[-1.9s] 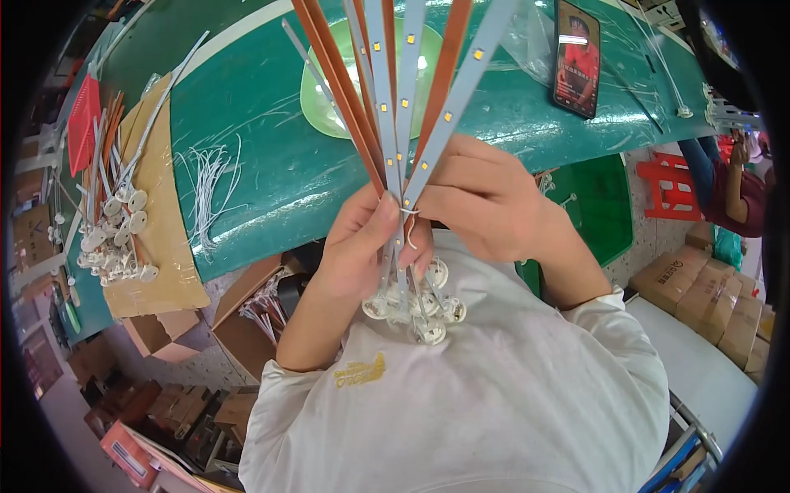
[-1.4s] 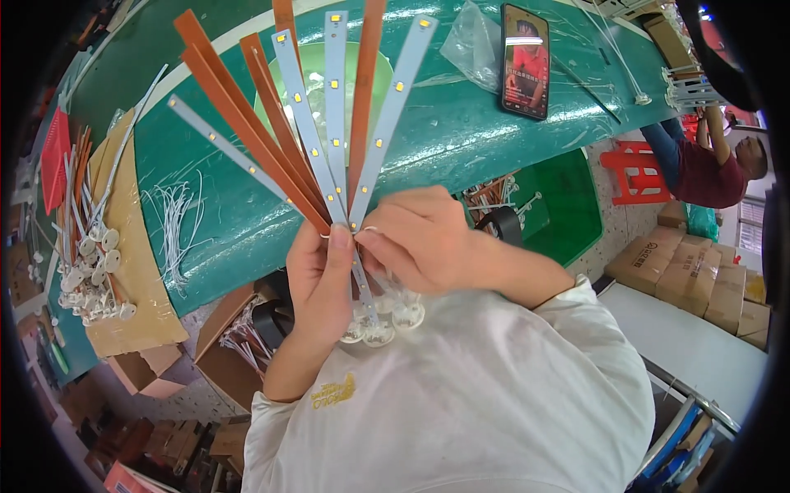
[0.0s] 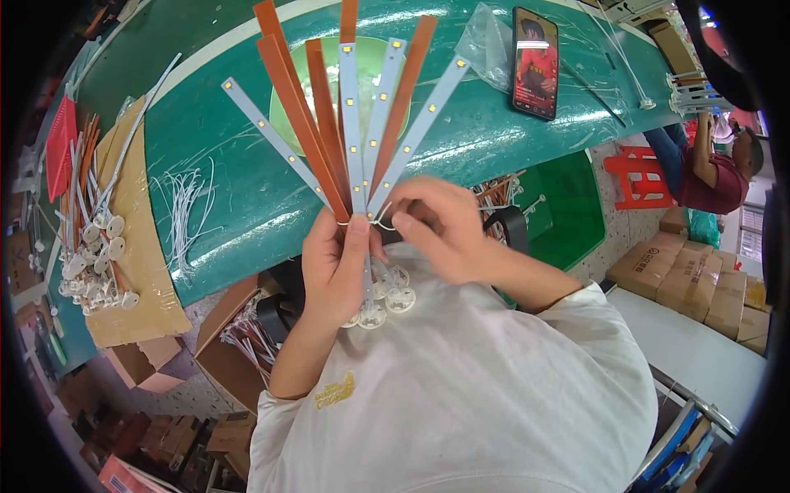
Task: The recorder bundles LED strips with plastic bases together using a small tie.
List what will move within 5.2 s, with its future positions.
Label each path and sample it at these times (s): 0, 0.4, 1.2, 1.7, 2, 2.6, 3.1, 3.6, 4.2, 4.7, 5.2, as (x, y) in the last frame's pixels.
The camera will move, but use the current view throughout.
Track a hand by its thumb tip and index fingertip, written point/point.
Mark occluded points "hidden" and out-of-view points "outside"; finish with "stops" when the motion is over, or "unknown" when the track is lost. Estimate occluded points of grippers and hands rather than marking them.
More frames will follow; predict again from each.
bundle of LED strips with white bases: (355, 191) (362, 196) (353, 202) (308, 241) (225, 358) (279, 369) (260, 379) (256, 387) (236, 403) (255, 349) (270, 326)
left hand: (361, 218)/(375, 211) (363, 221)/(377, 213) (356, 231)/(370, 223) (301, 284)/(314, 245) (233, 379)/(237, 355) (275, 371)/(267, 373) (256, 395)/(249, 372) (254, 378)/(244, 404) (250, 404)/(232, 416) (262, 349)/(253, 350) (270, 317)/(259, 324)
right hand: (396, 218)/(395, 204) (389, 233)/(389, 221) (387, 240)/(387, 231) (328, 287)/(317, 285) (259, 365)/(273, 370) (206, 209)/(207, 200) (213, 186)/(213, 173) (212, 188)/(212, 175) (204, 194)/(205, 181) (219, 161)/(220, 148) (220, 139)/(233, 110)

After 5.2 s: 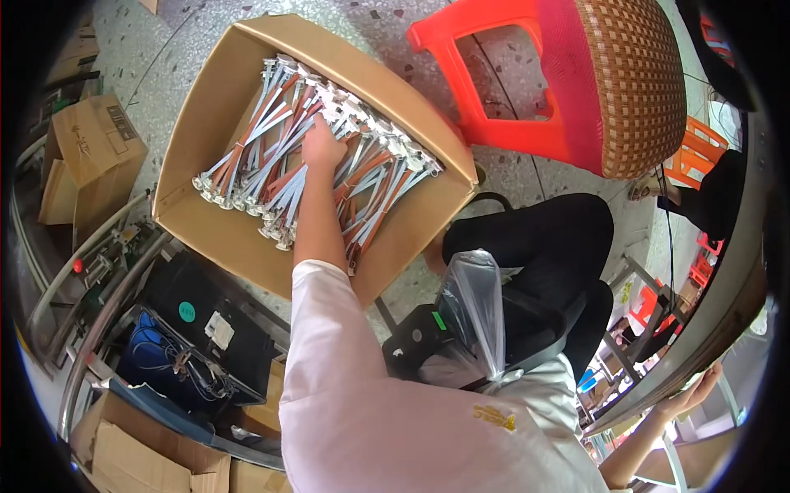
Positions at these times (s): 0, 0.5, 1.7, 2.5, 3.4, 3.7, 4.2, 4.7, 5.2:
bundle of LED strips with white bases: hidden hidden hidden hidden (757, 310) (752, 313) hidden hidden (751, 342)

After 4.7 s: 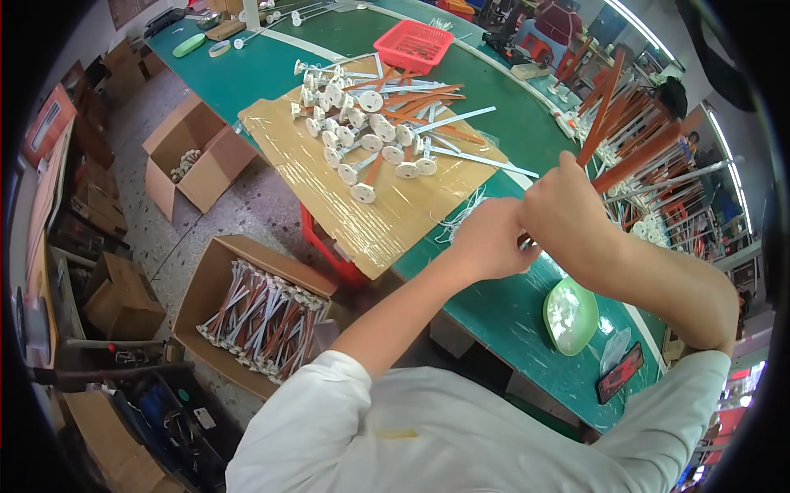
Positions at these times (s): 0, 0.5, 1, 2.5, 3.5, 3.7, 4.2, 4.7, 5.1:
bundle of LED strips with white bases: (580, 185) (472, 193) (277, 272) (301, 290) (621, 206) (630, 199) (605, 144) (275, 102) (253, 94)
small handful of LED strips: hidden hidden hidden (465, 115) (599, 249) (599, 247) hidden hidden hidden
single LED strip with white base: hidden hidden hidden hidden hidden hidden hidden (476, 157) (508, 137)
left hand: (534, 249)/(526, 230) (490, 181)/(489, 210) (286, 255)/(300, 293) (314, 272)/(327, 307) (654, 234)/(645, 219) (654, 230)/(647, 210) (634, 162)/(624, 156) (259, 18)/(288, 21) (274, 21)/(291, 41)
right hand: (563, 228)/(563, 229) (561, 100)/(565, 86) (410, 120)/(376, 94) (449, 134)/(448, 129) (598, 255)/(603, 250) (600, 249)/(605, 246) (592, 237)/(591, 234) (522, 172)/(513, 159) (478, 140)/(478, 139)

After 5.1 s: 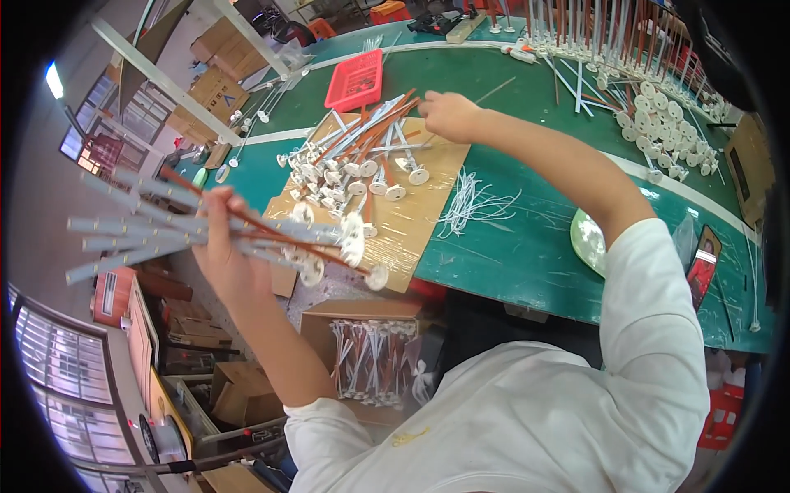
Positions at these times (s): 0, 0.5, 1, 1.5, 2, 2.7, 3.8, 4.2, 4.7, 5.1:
bundle of LED strips with white bases: (228, 234) (450, 66) (542, 108) (546, 93) (572, 92) (525, 203) (473, 278) (482, 278) (476, 278) (590, 280)
white twist tie: hidden hidden hidden hidden hidden hidden hidden hidden (541, 251) (551, 277)
single LED strip with white base: (457, 111) (544, 90) hidden hidden hidden hidden hidden hidden hidden hidden
left hand: (209, 195)/(227, 195) (478, 48)/(481, 62) (571, 71)/(550, 67) (567, 62)/(554, 61) (561, 139)/(544, 80) (522, 256)/(516, 218) (480, 302)/(492, 303) (488, 308)/(500, 305) (473, 285)/(494, 261) (595, 297)/(601, 276)
right hand: (440, 129)/(439, 128) (550, 116)/(551, 109) (571, 160)/(570, 155) (540, 138)/(556, 76) (551, 47)/(545, 67) (508, 187)/(504, 187) (480, 228)/(483, 220) (491, 223)/(489, 217) (573, 268)/(575, 265) (611, 296)/(610, 288)

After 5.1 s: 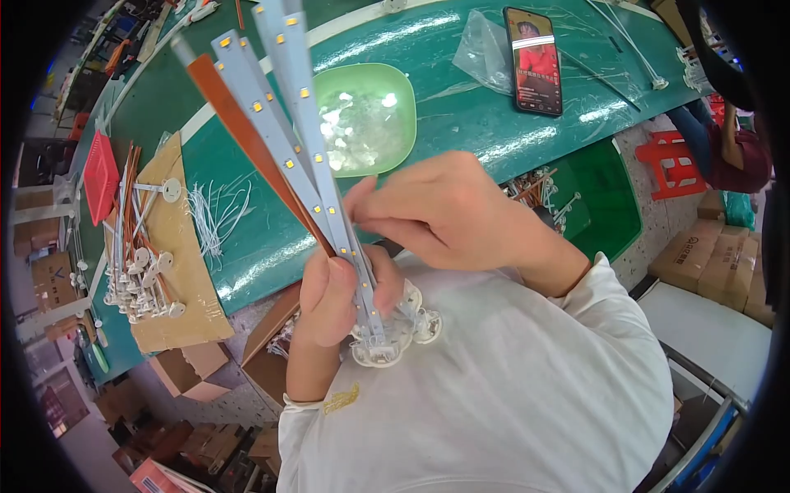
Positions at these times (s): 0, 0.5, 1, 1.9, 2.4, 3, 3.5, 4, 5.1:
bundle of LED strips with white bases: (331, 222) (376, 196) (345, 213) (343, 197) (344, 193) (341, 237) (372, 251) (400, 262) (432, 278)
white twist tie: (289, 255) (327, 290) (374, 247) (369, 216) (349, 218) (377, 247) hidden hidden hidden
left hand: (330, 261)/(365, 184) (416, 280)/(401, 225) (358, 242)/(369, 225) (342, 213)/(377, 211) (338, 216)/(373, 221) (354, 252)/(353, 242) (378, 262)/(388, 263) (403, 263)/(397, 253) (432, 285)/(426, 275)
right hand: (377, 216)/(363, 212) (409, 271)/(370, 248) (370, 251)/(354, 240) (379, 205)/(382, 197) (391, 237)/(383, 219) (363, 238)/(370, 253) (413, 286)/(401, 273) (427, 272)/(426, 281) (451, 294)/(453, 284)

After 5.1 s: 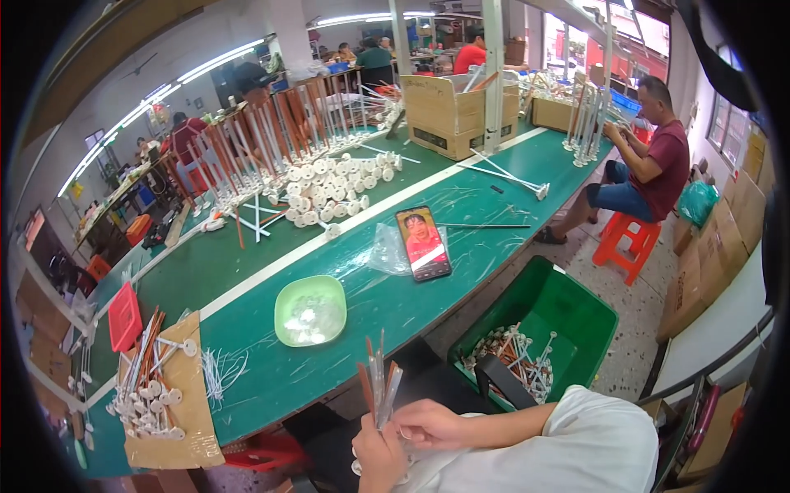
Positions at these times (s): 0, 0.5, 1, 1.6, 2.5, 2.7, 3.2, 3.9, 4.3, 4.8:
bundle of LED strips with white bases: (380, 413) (386, 414) (374, 413) outside outside outside outside hidden hidden hidden
left hand: (389, 425)/(384, 420) (393, 425)/(392, 422) (387, 420)/(376, 399) outside outside outside outside (322, 468)/(300, 467) stops
right hand: (399, 424)/(398, 415) (401, 427)/(403, 425) (393, 418)/(391, 416) (296, 489)/(272, 481) (252, 429)/(217, 399) (255, 432)/(216, 401) (259, 446)/(219, 411) (154, 354)/(137, 355) (153, 373)/(136, 376) (148, 366)/(138, 367)

